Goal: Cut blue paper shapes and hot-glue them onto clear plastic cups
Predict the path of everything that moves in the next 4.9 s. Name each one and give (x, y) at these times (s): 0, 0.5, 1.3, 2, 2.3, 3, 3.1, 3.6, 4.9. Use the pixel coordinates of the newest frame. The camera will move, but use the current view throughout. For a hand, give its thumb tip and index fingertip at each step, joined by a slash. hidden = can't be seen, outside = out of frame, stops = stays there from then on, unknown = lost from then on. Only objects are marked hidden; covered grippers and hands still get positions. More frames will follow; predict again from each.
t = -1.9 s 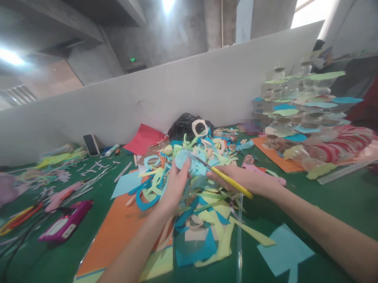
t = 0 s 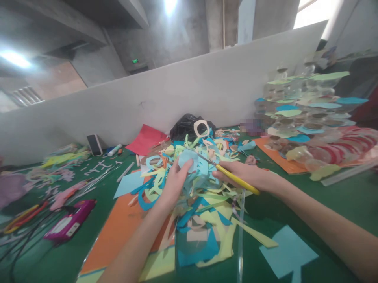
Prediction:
red and yellow handled scissors: (222, 169) (223, 167) (215, 178) stops
small light blue paper cutout: (188, 161) (188, 162) (194, 162) (205, 162) (205, 163) (205, 165) (205, 165) (205, 163) (201, 169)
left hand: (191, 159)/(191, 159) (191, 160)/(191, 158) (198, 160)/(195, 159) (200, 162)/(197, 169) (200, 163)/(196, 173) (200, 165)/(195, 174) (199, 164)/(195, 173) (200, 164)/(197, 173) (192, 173)/(196, 177)
right hand: (211, 177)/(221, 178) (210, 175)/(232, 177) (207, 160)/(208, 163) (212, 156)/(219, 165) (211, 158)/(218, 165) (212, 160)/(218, 166) (211, 160)/(218, 167) (206, 168)/(215, 181) (213, 177)/(207, 168)

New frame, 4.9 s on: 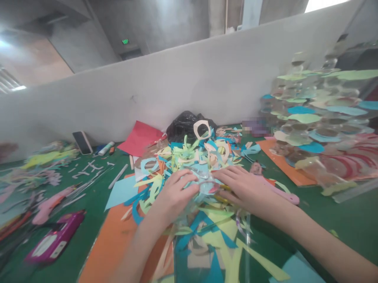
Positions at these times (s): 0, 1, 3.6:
small light blue paper cutout: (204, 182) (208, 210) (210, 209)
clear plastic cup with red rim: (207, 188) (209, 209) (210, 209)
left hand: (193, 188)/(198, 193) (203, 212)/(202, 186) (215, 217)/(204, 212)
right hand: (217, 193)/(210, 181) (216, 226)/(210, 208) unknown

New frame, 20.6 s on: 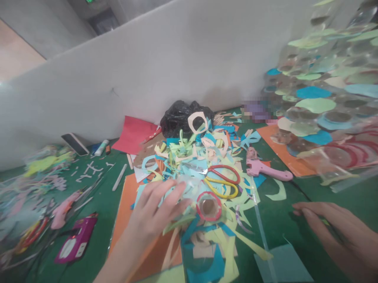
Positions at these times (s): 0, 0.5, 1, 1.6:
light blue paper sheet: (142, 194) (142, 194) (142, 194) (147, 212)
left hand: (183, 195)/(185, 185) (152, 157)/(148, 148) (150, 145)/(145, 141) (157, 209)/(160, 198)
right hand: (301, 217)/(294, 212) (293, 214)/(287, 209) (289, 206)/(285, 203) (264, 173)/(263, 162)

